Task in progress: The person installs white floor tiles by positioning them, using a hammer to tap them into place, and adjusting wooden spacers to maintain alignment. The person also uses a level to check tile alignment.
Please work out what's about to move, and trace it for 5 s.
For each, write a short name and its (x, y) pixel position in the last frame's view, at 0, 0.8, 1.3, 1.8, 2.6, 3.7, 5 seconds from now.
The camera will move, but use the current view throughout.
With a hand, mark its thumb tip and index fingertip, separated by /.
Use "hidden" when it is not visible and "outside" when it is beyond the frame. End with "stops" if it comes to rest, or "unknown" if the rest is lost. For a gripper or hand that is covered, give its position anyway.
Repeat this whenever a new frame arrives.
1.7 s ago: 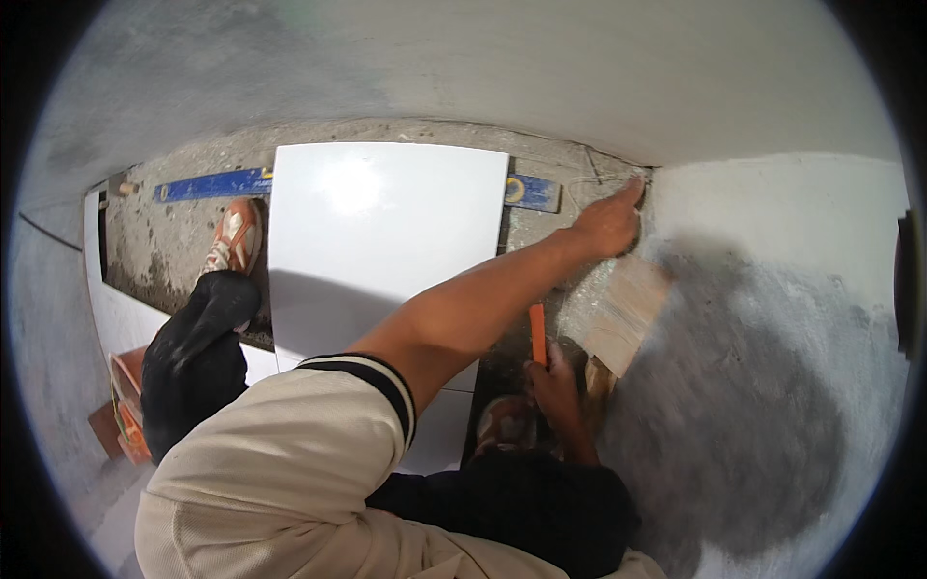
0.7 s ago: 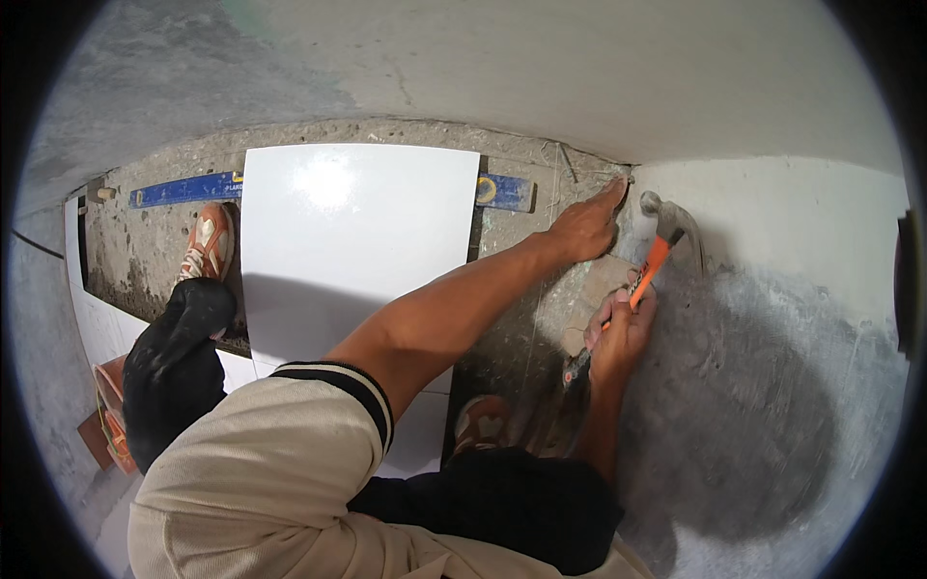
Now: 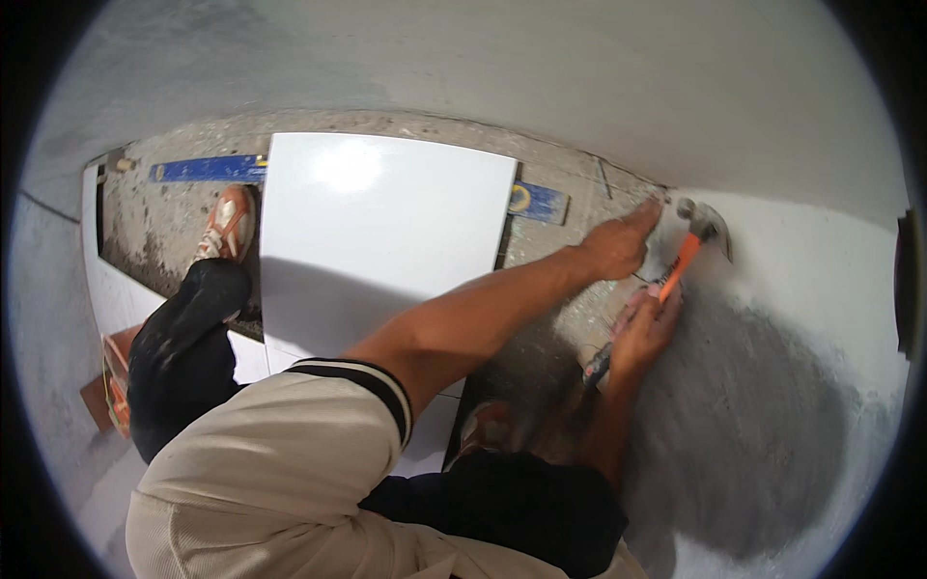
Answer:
claw hammer with orange and black handle: (668, 285) (667, 279) (662, 281) (657, 283) (662, 281) (594, 305) (588, 310)
metal nail: (662, 200) (660, 199) (661, 202) (663, 201) (663, 205) (603, 214) (614, 223)
left hand: (637, 247)/(655, 200) (639, 252)/(655, 202) (637, 252)/(655, 202) (635, 253)/(652, 198) (634, 250)/(650, 199) (600, 218)/(599, 202) (618, 213)/(614, 200)
right hand: (653, 288)/(659, 276) (654, 283)/(656, 275) (651, 285)/(651, 280) (647, 284)/(663, 268) (652, 279)/(653, 268) (575, 316)/(599, 295) (607, 237)/(608, 236)

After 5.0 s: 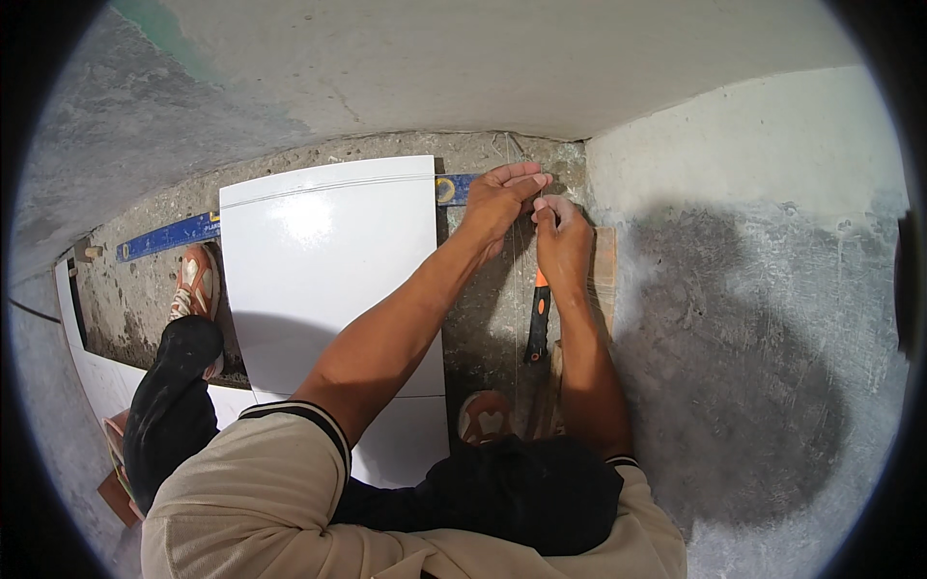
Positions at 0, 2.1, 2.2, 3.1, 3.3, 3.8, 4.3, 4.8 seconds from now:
claw hammer with orange and black handle: (543, 278) (550, 286) (551, 286) (613, 262) (614, 252) (608, 233) stops
metal nail: (543, 188) (550, 149) (551, 146) (579, 154) (580, 153) stops
thin white string line: (384, 178) (385, 164) (386, 163) (379, 162) (379, 163) (374, 161) (374, 163) hidden
left hand: (542, 177)/(537, 168) (549, 183)/(548, 145) (551, 182)/(550, 144) (575, 206)/(577, 155) stops
right hand: (540, 203)/(542, 203) (542, 295)/(561, 286) (543, 297)/(561, 287) (590, 277)/(595, 261) (598, 270)/(595, 256) (596, 249)/(589, 241) (599, 245)/(593, 237) (598, 238)/(589, 239)

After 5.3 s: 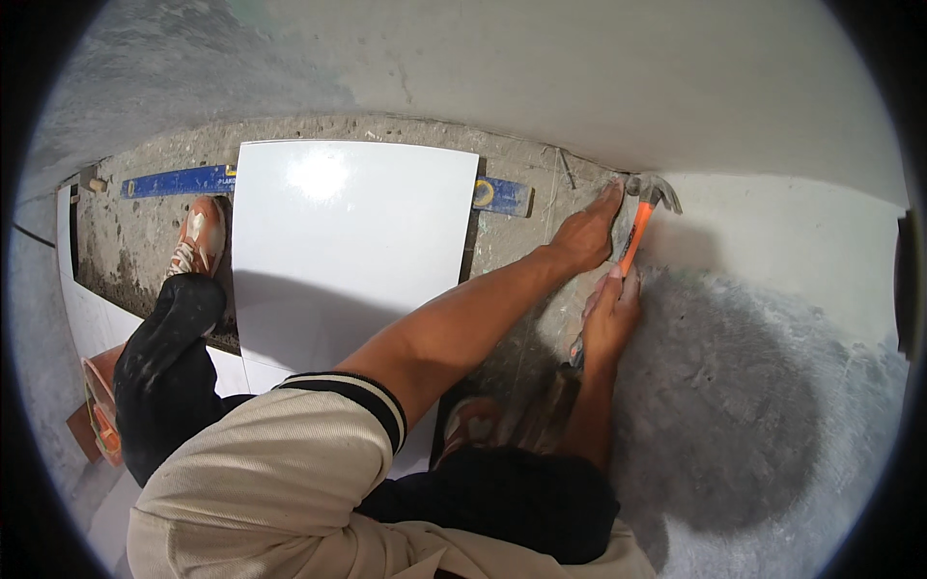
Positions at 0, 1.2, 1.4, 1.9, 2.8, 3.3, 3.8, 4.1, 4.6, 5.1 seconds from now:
claw hammer with orange and black handle: (627, 261) (638, 269) (640, 272) (647, 278) (643, 277) (647, 272) (628, 254) (632, 254) (628, 257) (624, 258)
metal nail: (623, 181) (626, 182) (628, 183) (634, 188) (609, 170) (611, 198) hidden hidden hidden hidden
thin white string line: hidden hidden hidden hidden (378, 135) (402, 153) (387, 181) (365, 171) (376, 168) (368, 154)
left hand: (599, 231)/(617, 182) (608, 235)/(618, 182) (611, 234)/(618, 182) (614, 234)/(625, 186) (608, 184)/(604, 161) (604, 214)/(601, 215) (611, 223)/(612, 242) (507, 178)/(498, 166) (212, 147)/(200, 155) (209, 117)/(196, 111)
right hand: (617, 272)/(612, 267) (626, 279)/(621, 270) (625, 282)/(622, 272) (624, 285)/(648, 269) (628, 288)/(637, 276) (617, 276)/(641, 268) (611, 243)/(626, 239) (617, 236)/(616, 240) (610, 237)/(613, 239) (608, 237)/(611, 242)

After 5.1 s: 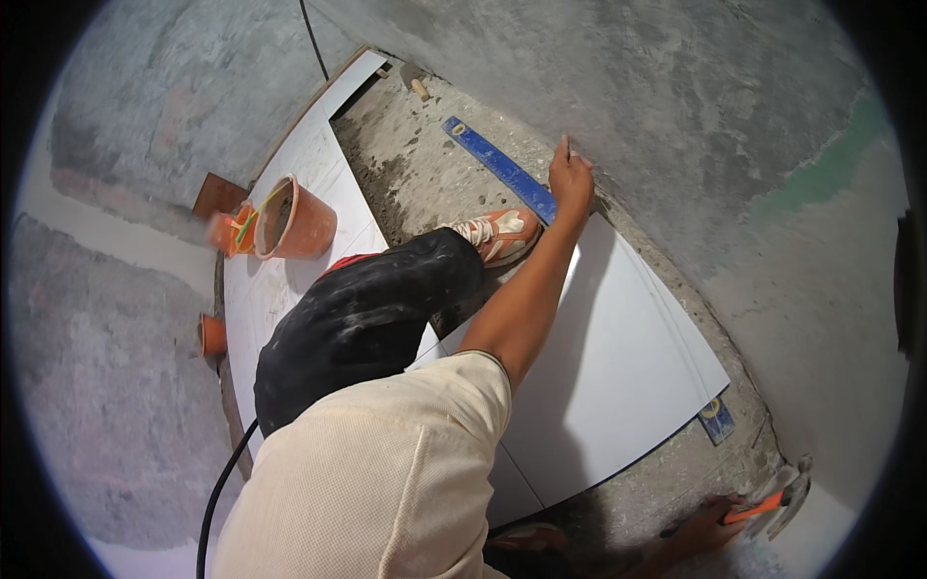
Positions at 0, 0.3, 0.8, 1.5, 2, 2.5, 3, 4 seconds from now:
claw hammer with orange and black handle: (734, 517) (741, 522) (750, 516) (744, 519) (723, 549) (720, 550) (711, 539) (688, 517)
metal nail: hidden hidden hidden hidden (767, 468) (779, 462) (778, 455) (713, 445)
thin white string line: (659, 304) (675, 324) (664, 338) (679, 347) (691, 337) hidden hidden (685, 354)
left hand: (579, 157)/(568, 139) (640, 227)/(621, 205) (728, 497)/(745, 480) (738, 500)/(756, 484) (746, 492)/(771, 463) (755, 499)/(776, 457) (760, 489)/(774, 455) (719, 445)/(729, 426)
right hand: (740, 496)/(737, 500) (747, 500)/(745, 504) (747, 496)/(753, 498) (742, 504)/(743, 505) (714, 526)/(717, 529) (711, 527)/(709, 533) (701, 529)/(696, 530) (672, 515)/(691, 511)

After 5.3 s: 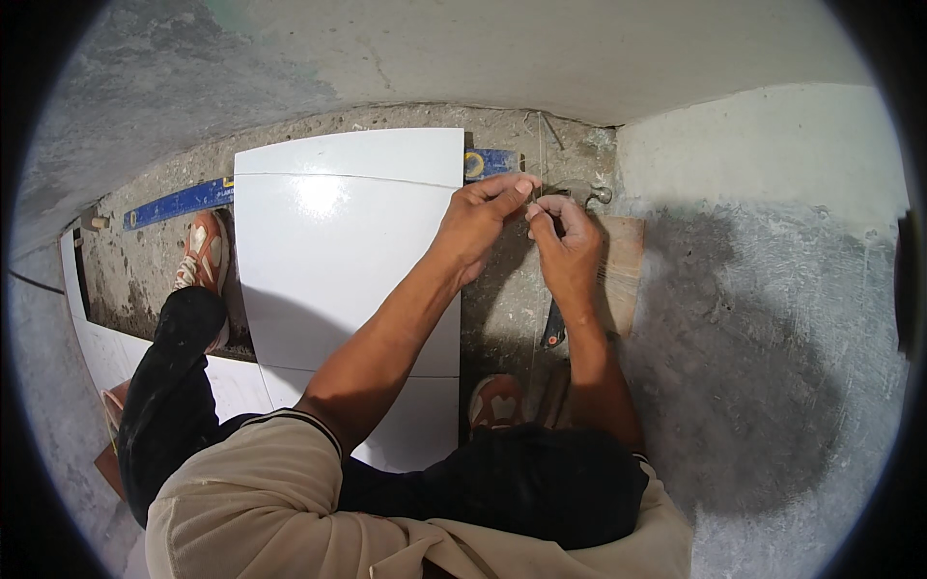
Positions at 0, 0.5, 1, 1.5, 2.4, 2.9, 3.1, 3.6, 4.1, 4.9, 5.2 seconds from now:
metal nail: (532, 195) (537, 195) (529, 194) (525, 183) (450, 129) (464, 115) stops
thin white string line: (406, 181) (404, 182) (401, 182) (398, 176) (403, 172) (403, 171) (399, 166) (384, 192) (385, 205) (438, 181) (434, 195)
left hand: (525, 183)/(536, 186) (533, 185)/(542, 191) (519, 174)/(528, 177) (511, 158)/(525, 164) (522, 180)/(545, 190) (505, 189)/(521, 166) (498, 187)/(484, 173) (504, 181)/(481, 214) (517, 183)/(521, 205) (565, 163)/(576, 163) (546, 169)/(540, 172)
right hand: (532, 211)/(534, 206) (538, 204)/(532, 200) (537, 212)/(530, 208) (533, 213)/(526, 210) (568, 190)/(559, 175) (562, 213)/(557, 206) (574, 202)/(570, 204) (573, 179)/(582, 176) (510, 211)/(502, 190) (558, 174)/(548, 169) (556, 187)/(544, 180)

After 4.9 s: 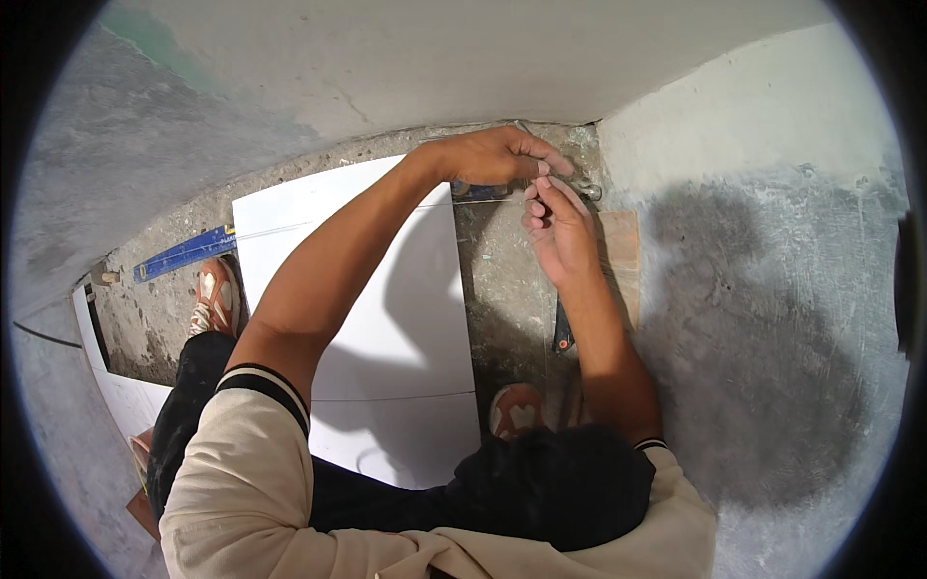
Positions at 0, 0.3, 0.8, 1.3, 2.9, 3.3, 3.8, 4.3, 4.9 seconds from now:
thin white string line: (432, 204) (429, 219) (460, 216) (376, 223) (431, 224) (471, 211) (375, 217) (349, 223) (376, 211)
left hand: (551, 169)/(563, 167) (533, 178)/(529, 181) (520, 195)/(518, 195) (514, 200)/(506, 201) (528, 177)/(524, 178) (528, 190)/(526, 189) (520, 195)/(513, 195) (524, 196)/(518, 197) (526, 183)/(521, 191)
right hand: (547, 181)/(537, 177) (546, 195)/(534, 189) (527, 206)/(528, 185) (529, 210)/(533, 199) (546, 202)/(535, 190) (533, 200)/(533, 178) (536, 205)/(537, 196) (530, 198)/(528, 198) (549, 182)/(544, 179)

